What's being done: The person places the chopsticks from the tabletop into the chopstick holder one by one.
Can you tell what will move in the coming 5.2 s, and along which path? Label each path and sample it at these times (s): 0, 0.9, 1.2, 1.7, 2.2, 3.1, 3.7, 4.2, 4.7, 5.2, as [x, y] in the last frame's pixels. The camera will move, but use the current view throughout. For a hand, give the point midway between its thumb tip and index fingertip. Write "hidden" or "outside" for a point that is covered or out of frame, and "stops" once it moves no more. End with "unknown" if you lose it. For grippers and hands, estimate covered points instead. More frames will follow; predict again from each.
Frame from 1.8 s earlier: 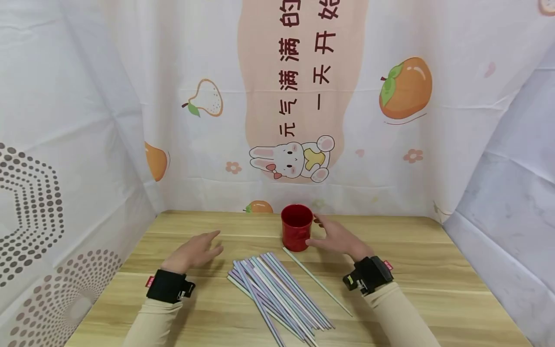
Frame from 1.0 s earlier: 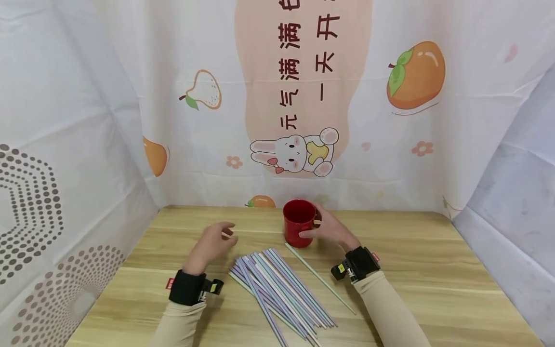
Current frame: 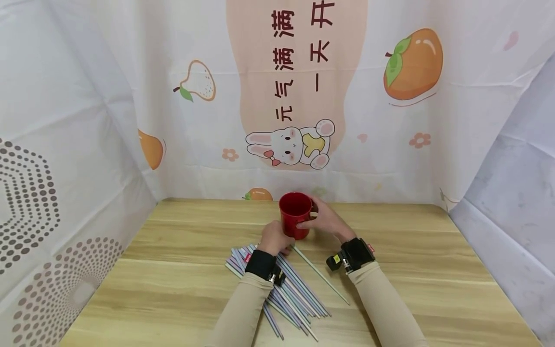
pale green chopstick: [320, 273] [286, 244] [267, 216] [262, 185] [271, 187] [278, 200] stops
left hand: [296, 242] [271, 219] [252, 193] [244, 160] [257, 163] [270, 177] [278, 191] [251, 204] [234, 252] [236, 263]

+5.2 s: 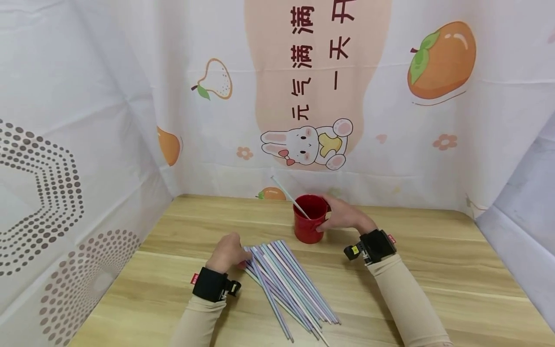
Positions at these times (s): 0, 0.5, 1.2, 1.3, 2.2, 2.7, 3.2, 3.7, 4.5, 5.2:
light blue chopstick: [271, 297] [249, 301] [245, 233] [245, 214] [279, 190] [293, 200] stops
purple chopstick: hidden [274, 294] [274, 294] [274, 294] [274, 294] [274, 294] [274, 294] [274, 294] [265, 298] [248, 264]
left hand: [249, 262] [250, 261] [237, 208] [238, 197] [266, 172] [288, 185] [284, 184] [249, 238] [256, 257] [241, 229]

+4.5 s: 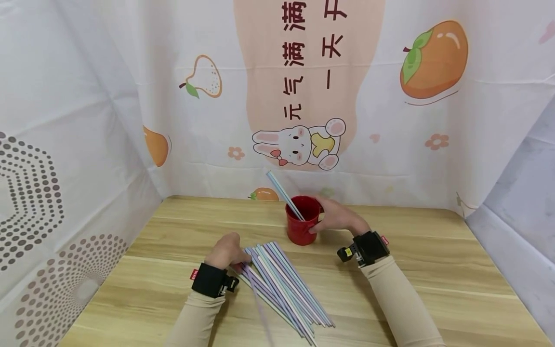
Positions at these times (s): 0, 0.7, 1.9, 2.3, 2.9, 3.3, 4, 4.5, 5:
purple chopstick: [258, 304] [240, 269] [266, 190] [279, 198] [285, 202] stops
left hand: [248, 261] [233, 233] [252, 172] [270, 181] [279, 187] [280, 186] [263, 202] [241, 231] [246, 254]

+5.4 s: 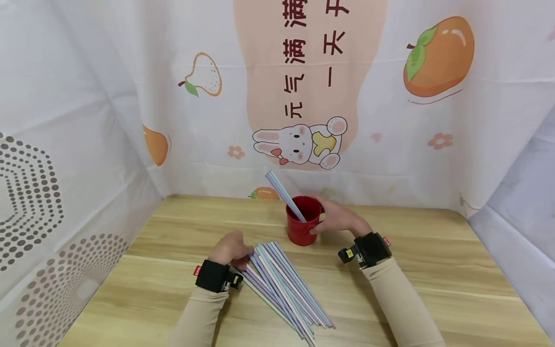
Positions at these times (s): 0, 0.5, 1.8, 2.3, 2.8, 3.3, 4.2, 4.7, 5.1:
light blue chopstick: hidden [261, 294] [246, 191] [266, 194] [282, 202] [284, 202] [286, 203] hidden hidden
left hand: [251, 256] [245, 247] [223, 173] [249, 172] [272, 185] [277, 188] [257, 236] [260, 264] [263, 266]

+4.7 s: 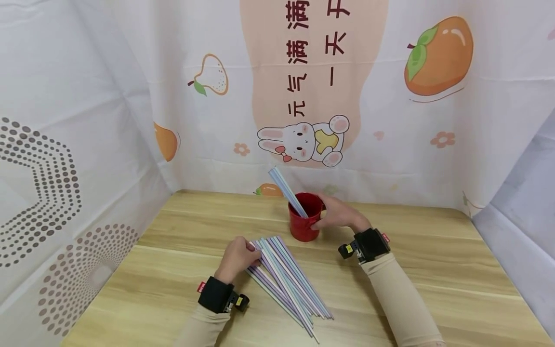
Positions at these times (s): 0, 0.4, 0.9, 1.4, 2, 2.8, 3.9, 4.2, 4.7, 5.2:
purple chopstick: hidden hidden [273, 302] [269, 297] [247, 231] [259, 184] [294, 192] [293, 193] [291, 192] hidden
left hand: [262, 258] [265, 259] [266, 259] [262, 256] [235, 204] [237, 165] [290, 171] [289, 180] [267, 228] [273, 239]

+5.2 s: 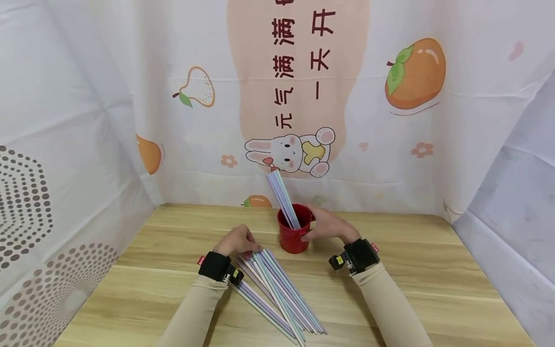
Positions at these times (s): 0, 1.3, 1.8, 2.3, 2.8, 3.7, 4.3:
light blue chopstick: hidden [262, 235] [257, 194] [259, 193] [272, 206] [281, 203] [280, 203]
left hand: [263, 252] [247, 204] [232, 164] [238, 164] [261, 180] [275, 177] [263, 209]

